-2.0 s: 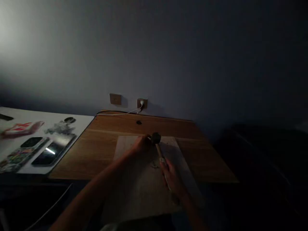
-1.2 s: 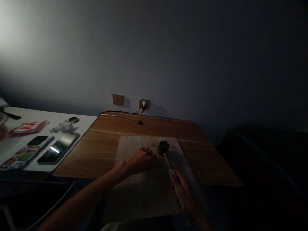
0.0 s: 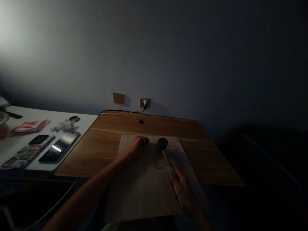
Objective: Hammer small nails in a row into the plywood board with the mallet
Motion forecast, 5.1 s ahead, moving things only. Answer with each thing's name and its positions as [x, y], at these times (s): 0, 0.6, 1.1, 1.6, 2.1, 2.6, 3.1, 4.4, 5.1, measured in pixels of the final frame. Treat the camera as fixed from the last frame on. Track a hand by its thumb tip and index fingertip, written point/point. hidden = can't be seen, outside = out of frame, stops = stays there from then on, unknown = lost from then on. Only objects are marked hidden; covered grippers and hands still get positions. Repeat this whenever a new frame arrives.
rubber mallet with pale handle: [170, 169] [163, 162] [160, 160] [172, 171] [173, 173] [173, 174] [173, 173] [154, 162] [172, 171]
left hand: [145, 143]/[149, 143] [145, 143]/[150, 140] [146, 144]/[150, 138] [151, 156]/[154, 155] [149, 153]/[150, 156] [141, 143]/[142, 146] [141, 143]/[146, 144] [140, 144]/[144, 137] [148, 151]/[151, 148]
right hand: [169, 169]/[168, 173] [160, 161]/[159, 165] [158, 160]/[158, 166] [170, 170]/[169, 172] [172, 173]/[171, 174] [172, 173]/[171, 176] [172, 173]/[171, 175] [152, 162]/[153, 167] [170, 171]/[169, 174]

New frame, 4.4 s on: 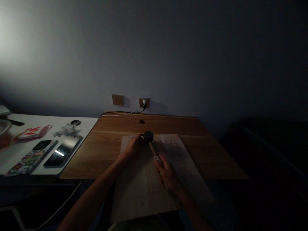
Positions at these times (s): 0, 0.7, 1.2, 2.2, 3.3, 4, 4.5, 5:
rubber mallet with pale handle: [156, 160] [175, 168] [177, 169] [177, 169] [152, 159] [152, 159] [164, 161] [171, 168]
left hand: [142, 143]/[145, 137] [150, 150]/[153, 147] [153, 154]/[156, 155] [137, 144]/[142, 142] [138, 144]/[141, 136] [137, 144]/[141, 137] [138, 143]/[141, 136] [158, 172]/[160, 173]
right hand: [155, 160]/[156, 165] [173, 168]/[172, 171] [176, 168]/[175, 171] [175, 168]/[175, 171] [151, 159]/[151, 164] [151, 160]/[151, 164] [162, 161]/[162, 164] [169, 168]/[168, 166]

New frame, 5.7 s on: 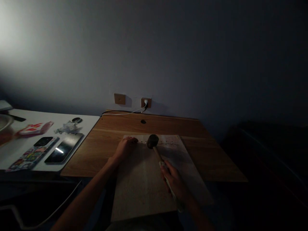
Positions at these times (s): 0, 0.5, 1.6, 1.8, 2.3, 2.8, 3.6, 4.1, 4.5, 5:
rubber mallet with pale handle: [162, 165] [148, 158] [172, 172] [172, 175] [156, 173] stops
plywood board: [157, 171] [157, 171] [157, 171] [157, 171] [157, 171] [167, 170] [200, 162] [162, 165] [149, 167] [149, 168]
left hand: [134, 144]/[138, 143] [134, 143]/[136, 136] [135, 144]/[136, 135] [135, 144]/[136, 136] [123, 156]/[124, 149] [134, 181]/[142, 170] [184, 176]/[186, 166] [138, 165]/[142, 160] [126, 148]/[129, 144] [130, 140]/[136, 138]
right hand: [161, 165]/[159, 166] [146, 158]/[146, 163] [168, 172]/[166, 169] [169, 173]/[167, 174] [174, 182]/[170, 175] [200, 180]/[196, 171] [242, 177]/[246, 175] [213, 190]/[204, 181] [184, 155]/[182, 155] [167, 143]/[166, 144]

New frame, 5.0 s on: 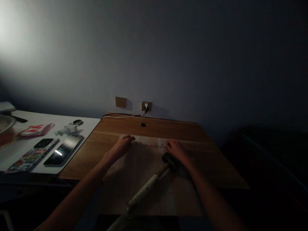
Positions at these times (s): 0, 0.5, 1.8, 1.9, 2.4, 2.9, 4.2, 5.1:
left hand: [130, 143]/[136, 141] [136, 136]/[135, 138] [135, 133]/[135, 138] [139, 140]/[138, 141] [140, 143]/[141, 144] [134, 131]/[133, 135] [144, 142]/[142, 148] [135, 170]/[139, 162]
right hand: [167, 146]/[166, 148] [168, 137]/[168, 141] [155, 145]/[158, 146] [155, 142]/[156, 143] [150, 141]/[152, 145] [153, 131]/[151, 138] [141, 138]/[138, 137] [186, 174]/[183, 168]

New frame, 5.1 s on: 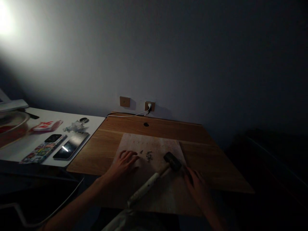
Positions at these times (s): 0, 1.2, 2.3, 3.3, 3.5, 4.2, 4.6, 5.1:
rubber mallet with pale handle: [157, 176] [157, 176] [165, 181] [188, 173] [190, 173] [190, 172] [192, 172] [186, 166]
plywood board: [150, 171] [122, 159] [154, 173] stops
left hand: [137, 168]/[141, 160] [92, 157]/[94, 157] [144, 159]/[148, 161] [171, 145]/[174, 145] [171, 148]/[175, 147] [171, 147]/[174, 147] [172, 148]/[175, 147] [173, 148]/[177, 142]
right hand: [187, 174]/[184, 168] [151, 171]/[152, 162] [159, 180]/[157, 177] [185, 170]/[186, 165] [187, 168]/[187, 165] [189, 168]/[186, 169] [189, 168]/[186, 168] [182, 161]/[182, 164]

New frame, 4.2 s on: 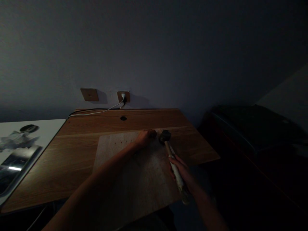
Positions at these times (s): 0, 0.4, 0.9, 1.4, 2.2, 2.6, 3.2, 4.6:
rubber mallet with pale handle: [171, 159] [172, 159] [166, 155] [166, 156] [168, 160] [168, 161] [168, 160] [159, 156]
left hand: [152, 138]/[155, 138] [153, 139]/[156, 137] [154, 139]/[157, 132] [153, 139]/[155, 132] [136, 149]/[139, 149] [146, 139]/[150, 139] [146, 140]/[151, 139] [148, 139]/[151, 133]
right hand: [169, 157]/[167, 157] [170, 156]/[168, 156] [163, 152]/[163, 154] [164, 154]/[163, 154] [166, 158]/[163, 156] [166, 157]/[163, 156] [166, 158]/[163, 157] [155, 155]/[158, 159]

